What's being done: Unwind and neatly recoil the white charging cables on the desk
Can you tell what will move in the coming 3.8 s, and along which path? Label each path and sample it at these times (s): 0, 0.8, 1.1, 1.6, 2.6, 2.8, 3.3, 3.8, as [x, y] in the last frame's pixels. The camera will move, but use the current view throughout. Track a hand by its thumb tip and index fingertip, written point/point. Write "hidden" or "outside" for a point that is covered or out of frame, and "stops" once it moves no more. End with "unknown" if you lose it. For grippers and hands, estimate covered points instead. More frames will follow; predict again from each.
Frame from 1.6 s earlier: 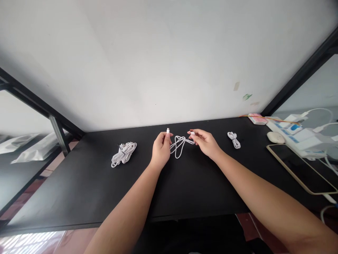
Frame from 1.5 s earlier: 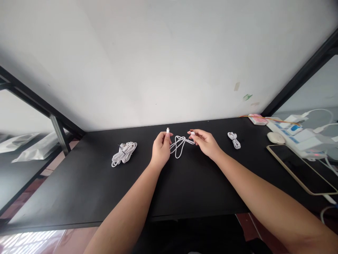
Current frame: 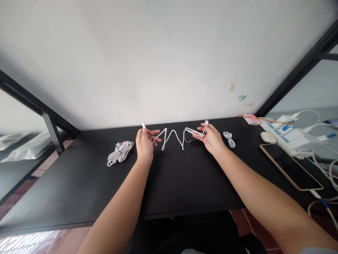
white USB charging cable: [174, 134] [177, 137] [179, 139] [179, 134] [180, 142] stops
left hand: [146, 127]/[149, 133] [162, 132]/[161, 137] [151, 131]/[152, 134] [142, 133]/[143, 133] [154, 134]/[157, 136] [156, 134]/[158, 136] [159, 134]/[161, 137] [159, 132]/[162, 137]
right hand: [204, 122]/[203, 125] [196, 125]/[194, 128] [206, 121]/[204, 123] [219, 117]/[215, 120] [201, 126]/[201, 129] [199, 127]/[198, 129] [195, 128]/[194, 131] [194, 128]/[194, 131]

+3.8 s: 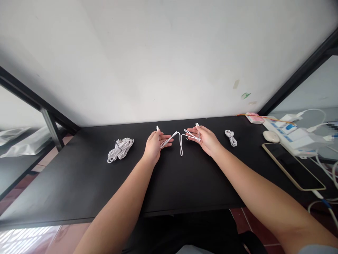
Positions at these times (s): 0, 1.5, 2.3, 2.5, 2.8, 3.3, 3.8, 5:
white USB charging cable: [180, 139] [179, 142] [179, 146] [179, 146] [179, 147] stops
left hand: [160, 129]/[163, 134] [165, 130]/[167, 136] [170, 132]/[171, 139] [171, 133]/[171, 139] [172, 133]/[171, 140] [173, 134]/[171, 140] [173, 135]/[172, 140] [174, 138]/[173, 144]
right hand: [196, 126]/[195, 129] [188, 132]/[186, 136] [184, 138]/[185, 142] [183, 140]/[184, 143] [183, 140]/[184, 143] [183, 141]/[183, 143] [183, 140]/[182, 143] [183, 140]/[179, 137]

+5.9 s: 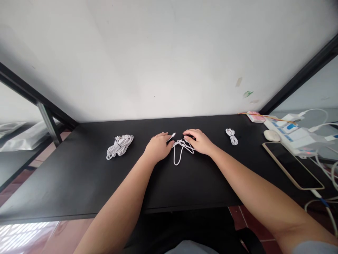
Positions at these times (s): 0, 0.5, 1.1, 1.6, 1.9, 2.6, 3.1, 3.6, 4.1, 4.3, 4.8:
white USB charging cable: [180, 146] [180, 146] [180, 148] [178, 146] [178, 143] [178, 143] [179, 145] [178, 141] [172, 133] stops
left hand: [173, 141]/[173, 138] [176, 138]/[172, 136] [180, 142]/[171, 135] [180, 149]/[172, 136] [175, 146]/[170, 140] [172, 145]/[173, 140] [175, 141]/[173, 142] [174, 138]/[173, 137] [167, 127]/[164, 124] [170, 127]/[168, 128] [179, 133]/[176, 129]
right hand: [185, 137]/[182, 135] [186, 137]/[186, 137] [185, 137]/[182, 134] [183, 146]/[186, 140] [184, 145]/[192, 143] [185, 146]/[188, 148] [182, 149]/[186, 150] [179, 158]/[186, 152] [184, 140]/[189, 146] [186, 135]/[187, 140] [182, 141]/[175, 135]

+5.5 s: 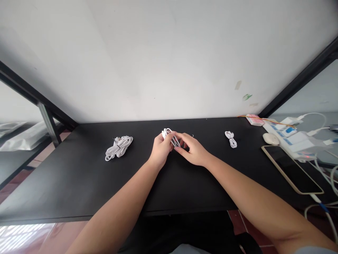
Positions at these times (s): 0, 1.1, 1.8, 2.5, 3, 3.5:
white USB charging cable: [170, 137] [163, 135] [167, 136] [173, 137] [169, 132] [175, 139]
left hand: [175, 132]/[174, 137] [172, 129]/[171, 138] [175, 138]/[172, 138] [180, 138]/[174, 145] [171, 133]/[174, 140] [181, 139]/[178, 146]
right hand: [177, 148]/[172, 134] [180, 149]/[179, 138] [182, 148]/[180, 138] [184, 146]/[182, 139] [184, 147]/[182, 140] [182, 148]/[180, 143]

